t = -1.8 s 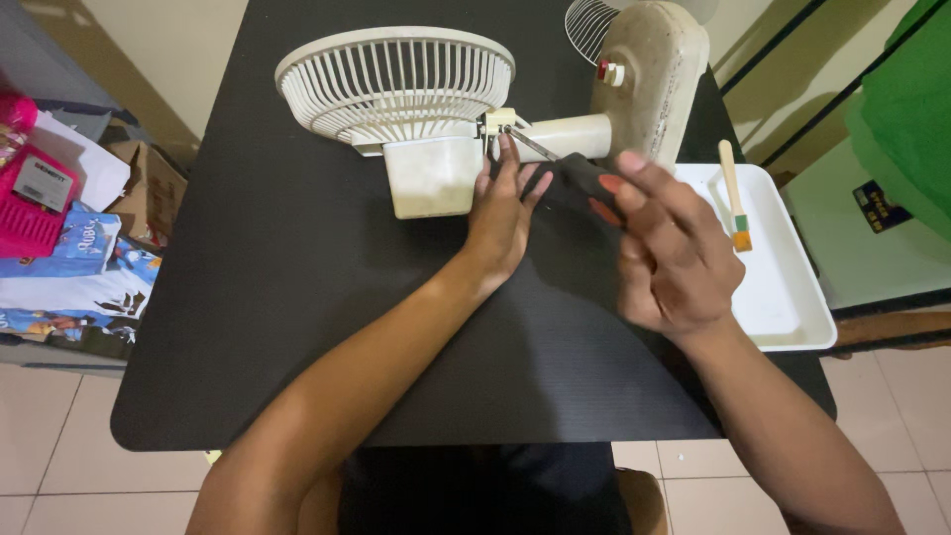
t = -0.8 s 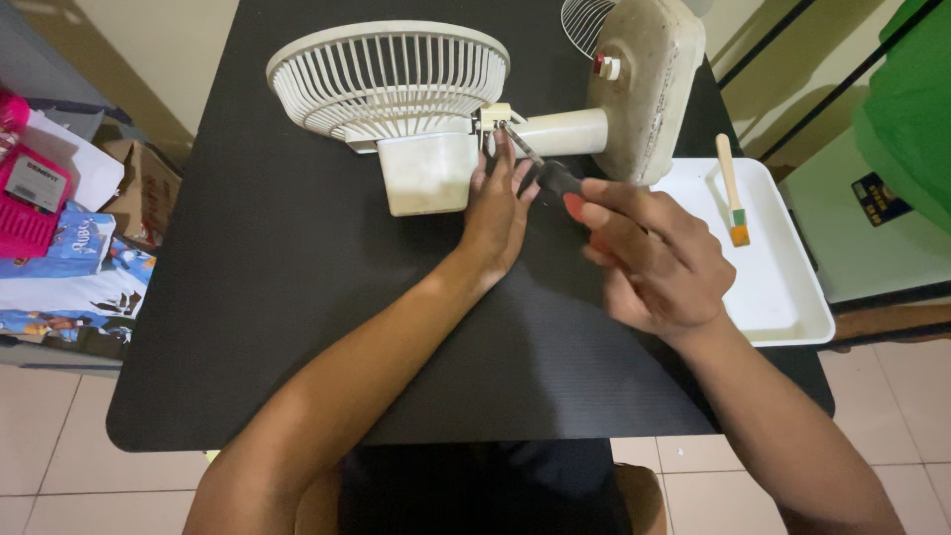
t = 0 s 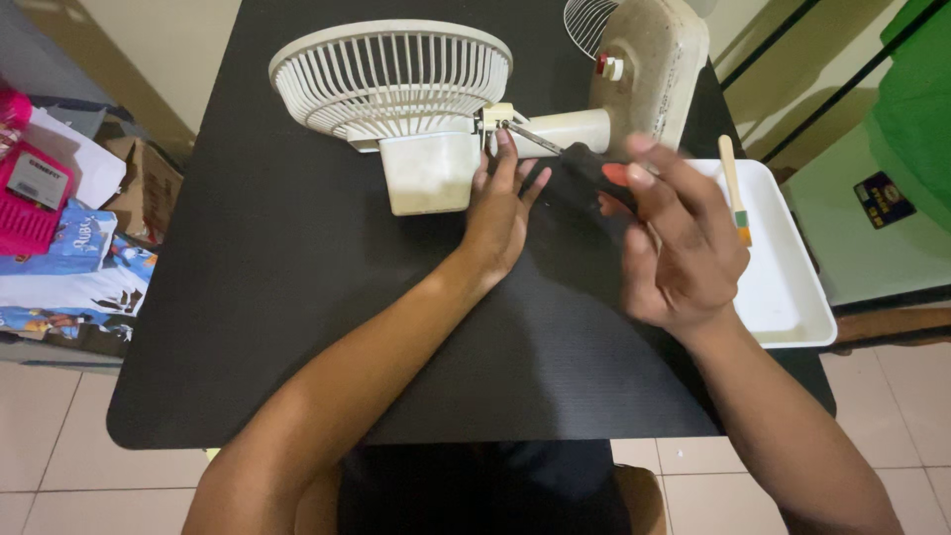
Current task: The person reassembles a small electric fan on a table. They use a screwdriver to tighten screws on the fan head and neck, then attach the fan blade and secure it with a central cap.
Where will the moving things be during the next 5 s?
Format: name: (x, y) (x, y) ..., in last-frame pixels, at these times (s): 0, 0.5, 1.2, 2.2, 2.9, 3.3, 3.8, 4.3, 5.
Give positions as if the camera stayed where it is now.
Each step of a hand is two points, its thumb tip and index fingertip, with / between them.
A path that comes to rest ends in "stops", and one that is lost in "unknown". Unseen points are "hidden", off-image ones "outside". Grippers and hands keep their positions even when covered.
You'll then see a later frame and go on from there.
red and black screwdriver: (581, 162) (567, 170) (557, 176) (593, 164) (850, 150) (729, 195) (703, 195) (693, 190) (694, 194)
right hand: (622, 219)/(631, 189) (608, 218)/(613, 211) (596, 234)/(586, 215) (601, 205)/(668, 163) (897, 38)/(866, 68) (726, 119)/(733, 103) (688, 148)/(711, 105) (687, 140)/(701, 118) (728, 169)/(741, 159)

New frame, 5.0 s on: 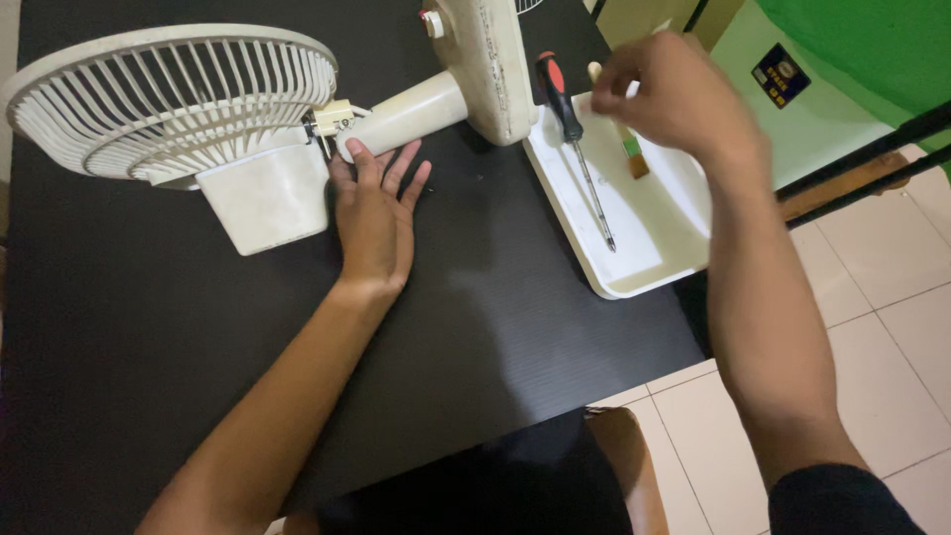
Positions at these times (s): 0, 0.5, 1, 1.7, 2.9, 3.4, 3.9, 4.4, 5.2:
white electric fan body: (336, 131) (336, 131) (336, 131) (334, 136) (331, 132) (327, 129) (280, 127) (245, 125) (238, 140)
left hand: (348, 144)/(360, 126) (349, 145)/(356, 127) (355, 152)/(347, 135) (333, 147)/(363, 117) (341, 148)/(358, 125) (325, 138)/(363, 114) (274, 127)/(299, 104) (249, 115)/(282, 94) (304, 146)/(323, 144)
right hand: (592, 109)/(603, 95) (613, 187)/(605, 169) (603, 122)/(600, 106) (346, 120)/(339, 107) (349, 129)/(344, 119) (365, 110)/(351, 103) (357, 103)/(355, 70) (383, 98)/outside (380, 106)/(433, 8)

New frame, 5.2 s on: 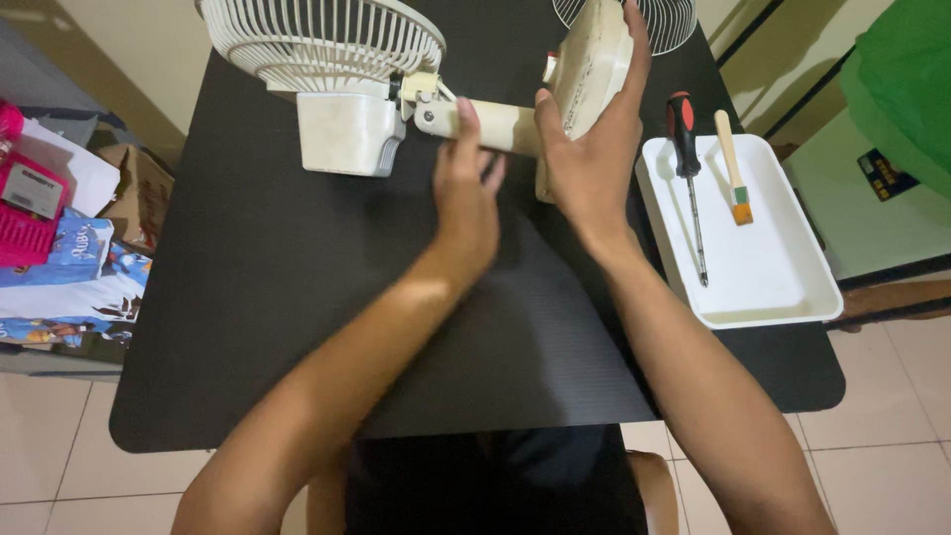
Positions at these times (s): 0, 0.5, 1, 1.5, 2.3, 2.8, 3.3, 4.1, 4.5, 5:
white electric fan body: (425, 101) (431, 98) (428, 101) (439, 85) (455, 62) (454, 31) (450, 26) (458, 25) (452, 24) (454, 8)
left hand: (462, 121)/(468, 124) (376, 46)/(296, 38) (222, 37)/outside (213, 46)/(193, 30) (289, 122)/(225, 54) (307, 123)/(233, 71) (313, 104)/(211, 24) (291, 87)/(265, 52) (287, 70)/(229, 13) (479, 107)/(484, 75)
right hand: (545, 99)/(633, 21) (554, 98)/(640, 20) (548, 95)/(631, 24) (544, 82)/(626, 21) (558, 93)/(645, 39) (571, 82)/(636, 60) (562, 99)/(620, 74) (569, 93)/(600, 77) (576, 89)/(635, 37) (672, 23)/outside

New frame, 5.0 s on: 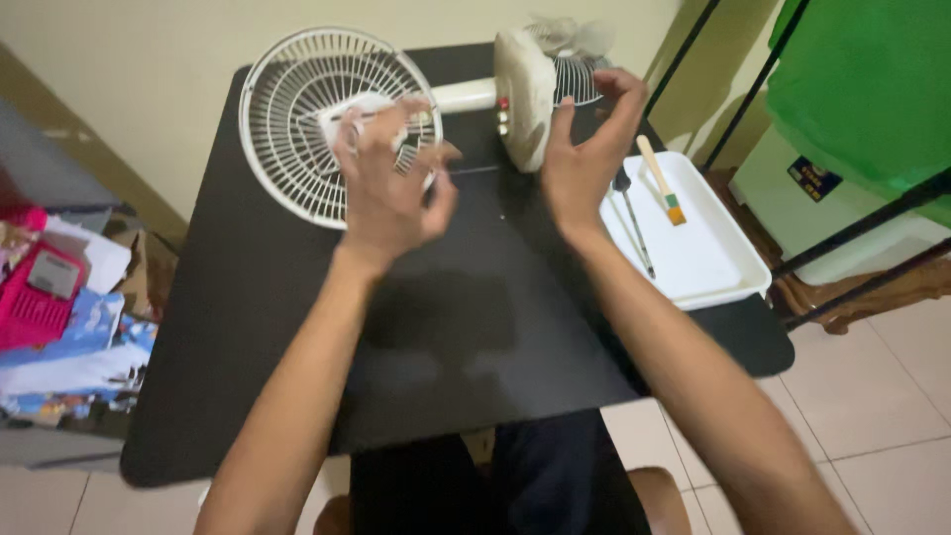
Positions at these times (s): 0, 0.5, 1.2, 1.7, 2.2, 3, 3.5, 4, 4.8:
translucent three-blade fan propeller: (571, 40) (571, 40) (571, 33) outside (383, 44) (338, 128) (341, 133) (346, 134) (351, 135)
left hand: (437, 169)/(437, 146) (588, 64)/(605, 33) (582, 27)/outside (443, 77)/(440, 56) (300, 123)/(289, 85) (326, 134)/(308, 118) (340, 144)/(328, 133) (344, 143)/(339, 139) (349, 143)/(346, 144)
right hand: (564, 102)/(598, 70) (604, 19)/outside (586, 75)/(607, 20) (597, 31)/outside (398, 110)/(419, 21) (376, 172)/(378, 92) (379, 175)/(378, 97) (386, 174)/(382, 96) (387, 172)/(366, 113)

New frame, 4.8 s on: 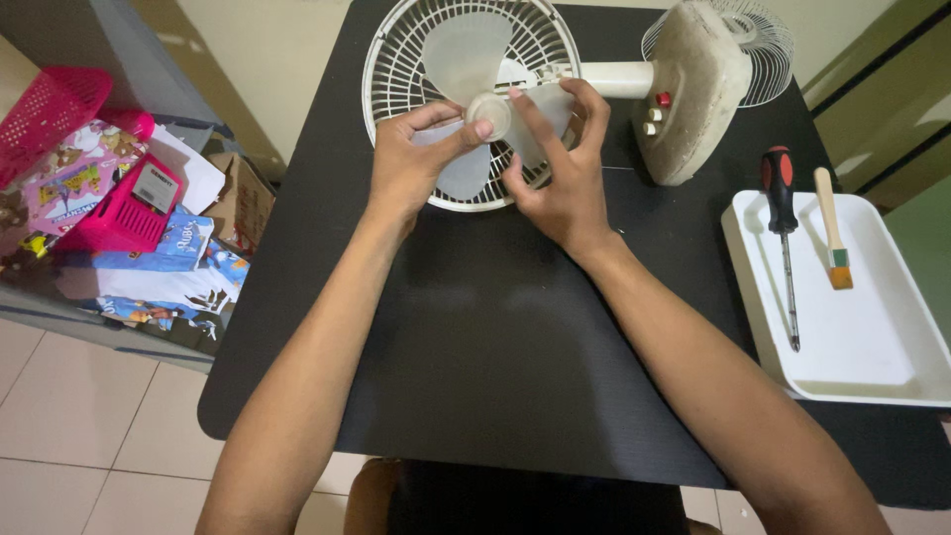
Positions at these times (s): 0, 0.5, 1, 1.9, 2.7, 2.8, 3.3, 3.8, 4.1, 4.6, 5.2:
left hand: (489, 128)/(481, 125) (491, 129)/(484, 117) (491, 129)/(484, 119) (495, 131)/(475, 117) (490, 126)/(472, 99) (488, 127)/(471, 98) (488, 128)/(471, 107) (485, 132)/(470, 92) (486, 134)/(462, 88) (481, 132)/(420, 60) (480, 138)/(374, 57)
right hand: (516, 164)/(515, 95) (515, 156)/(511, 99) (515, 158)/(510, 102) (515, 155)/(513, 97) (511, 156)/(519, 97) (511, 155)/(518, 97) (519, 149)/(519, 96) (524, 144)/(530, 91) (522, 146)/(531, 92) (521, 146)/(533, 90) (509, 128)/(575, 31)

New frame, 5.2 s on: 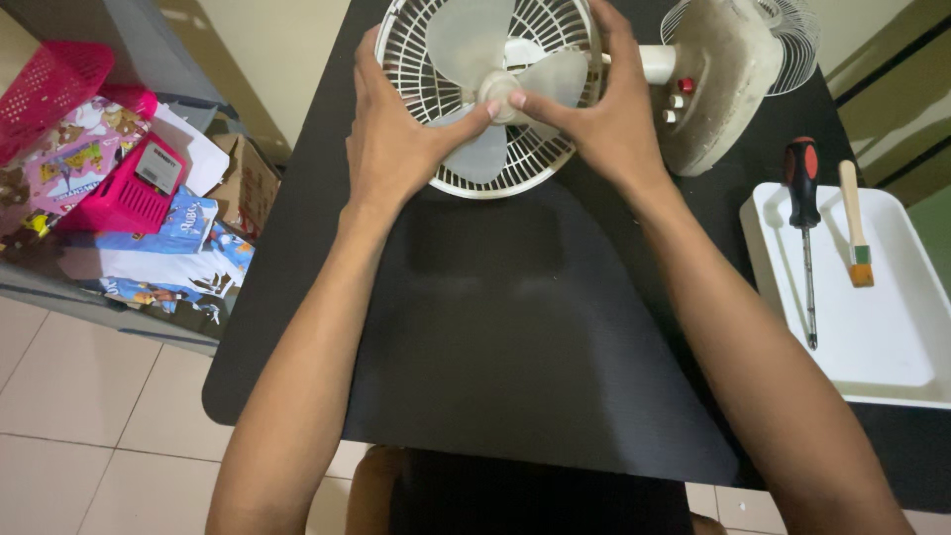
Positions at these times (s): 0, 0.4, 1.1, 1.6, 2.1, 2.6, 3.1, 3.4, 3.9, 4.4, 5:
left hand: (490, 116)/(379, 28) (491, 110)/(385, 27) (489, 108)/(394, 34) (488, 109)/(397, 38) (483, 112)/(388, 30) (479, 115)/(396, 42) (485, 109)/(396, 47) (484, 107)/(399, 60) (483, 105)/(396, 62) (477, 100)/(389, 50) (468, 111)/(428, 71)
right hand: (521, 106)/outside (515, 109)/outside (509, 110)/(600, 3) (509, 111)/(595, 6) (508, 112)/(599, 3) (509, 107)/(592, 4) (508, 107)/(586, 1) (504, 108)/(590, 6) (504, 106)/(594, 8) (524, 85)/(593, 3) (506, 133)/(515, 64)

